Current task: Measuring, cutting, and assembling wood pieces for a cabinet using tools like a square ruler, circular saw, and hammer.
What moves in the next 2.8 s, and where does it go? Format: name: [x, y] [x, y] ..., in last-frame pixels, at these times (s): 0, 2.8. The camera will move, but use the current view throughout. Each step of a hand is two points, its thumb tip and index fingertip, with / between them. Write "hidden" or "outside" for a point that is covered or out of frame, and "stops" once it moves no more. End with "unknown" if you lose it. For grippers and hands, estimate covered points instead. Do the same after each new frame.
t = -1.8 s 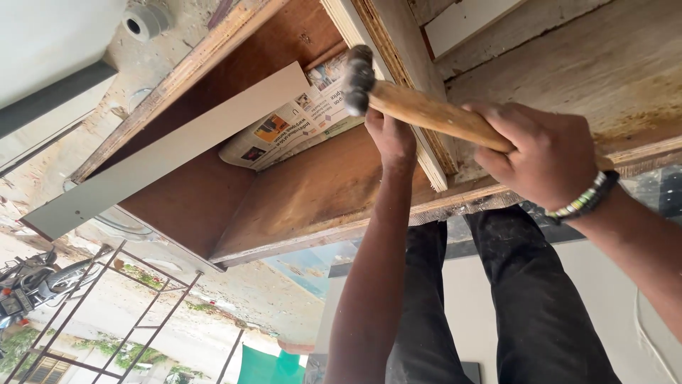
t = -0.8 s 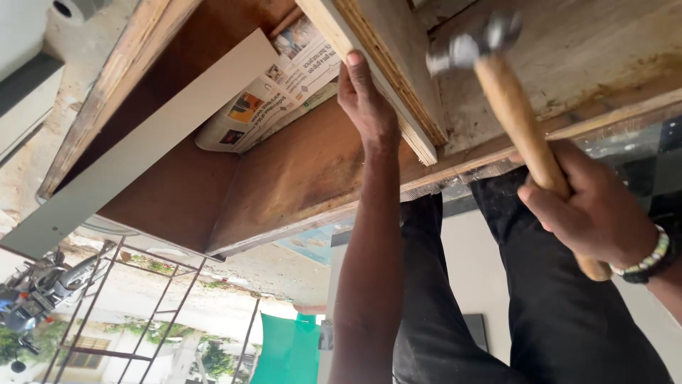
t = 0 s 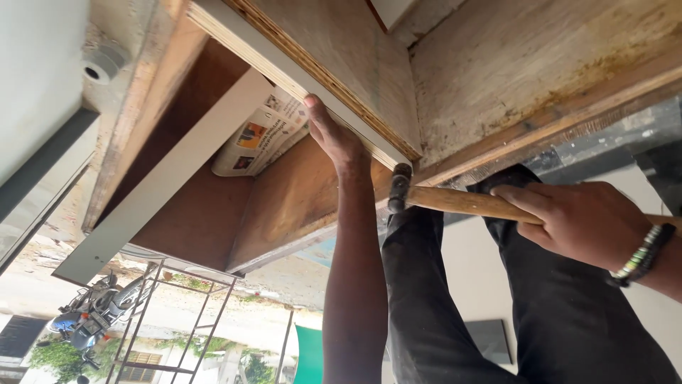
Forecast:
wooden-handled hammer: [496, 206] outside
grey laminated plywood strip: [304, 85] [335, 68]
left hand: [308, 104]/[324, 78] [332, 38]/[341, 32]
right hand: [521, 229]/[498, 185] outside

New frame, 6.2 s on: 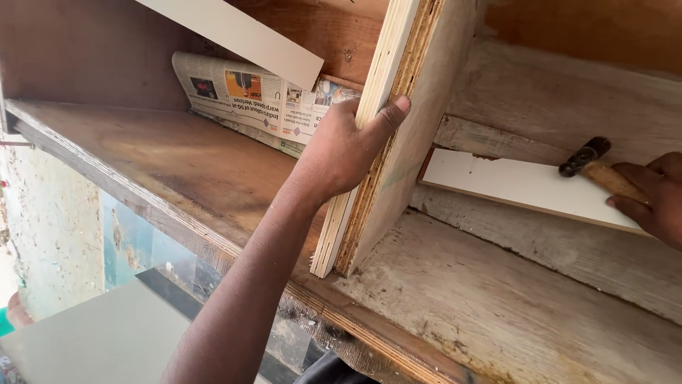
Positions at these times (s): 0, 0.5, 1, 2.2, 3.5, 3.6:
wooden-handled hammer: [618, 182] [592, 184] [592, 184] [592, 184] hidden hidden
grey laminated plywood strip: [368, 123] [373, 125] [374, 118] [373, 100] [358, 139] [359, 138]
red pen: hidden hidden [626, 64] outside [385, 289] [386, 289]
left hand: [408, 104]/[386, 121] [408, 98]/[390, 135] [410, 92]/[391, 131] [405, 89]/[386, 123] [402, 92]/[398, 100] [404, 89]/[397, 94]

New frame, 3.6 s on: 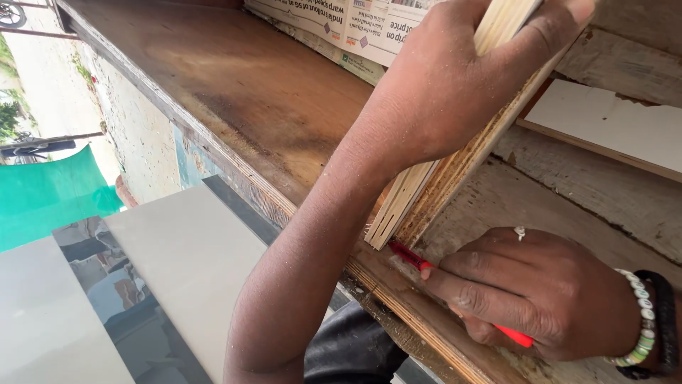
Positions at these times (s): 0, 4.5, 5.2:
grey laminated plywood strip: [464, 91] outside outside
left hand: [579, 11]/[547, 15] outside outside

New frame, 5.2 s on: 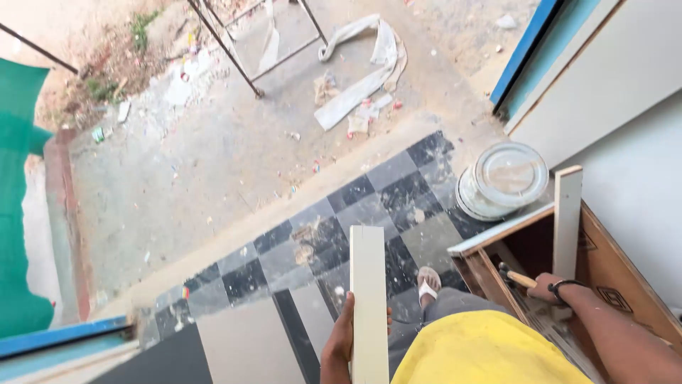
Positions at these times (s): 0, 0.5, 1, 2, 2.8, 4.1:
wooden-handled hammer: [526, 282] [476, 191] [495, 112] outside outside outside
grey laminated plywood strip: [369, 306] [301, 138] [344, 5] outside outside outside
left hand: [346, 292]/[383, 300] [287, 119]/[316, 138] outside/[356, 8] outside outside outside
right hand: [529, 294]/[538, 294] [468, 200]/[478, 207] [471, 144]/[477, 153] outside outside outside

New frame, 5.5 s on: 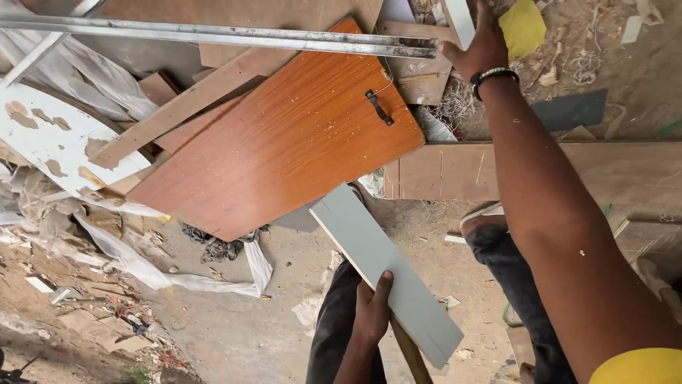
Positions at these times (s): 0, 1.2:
wooden-handled hammer: [408, 350] outside
grey laminated plywood strip: [386, 275] outside
narrow grey wood offcut with brown edge: [460, 21] outside
left hand: [385, 271]/[397, 279] outside
right hand: [445, 48]/[480, 2] outside

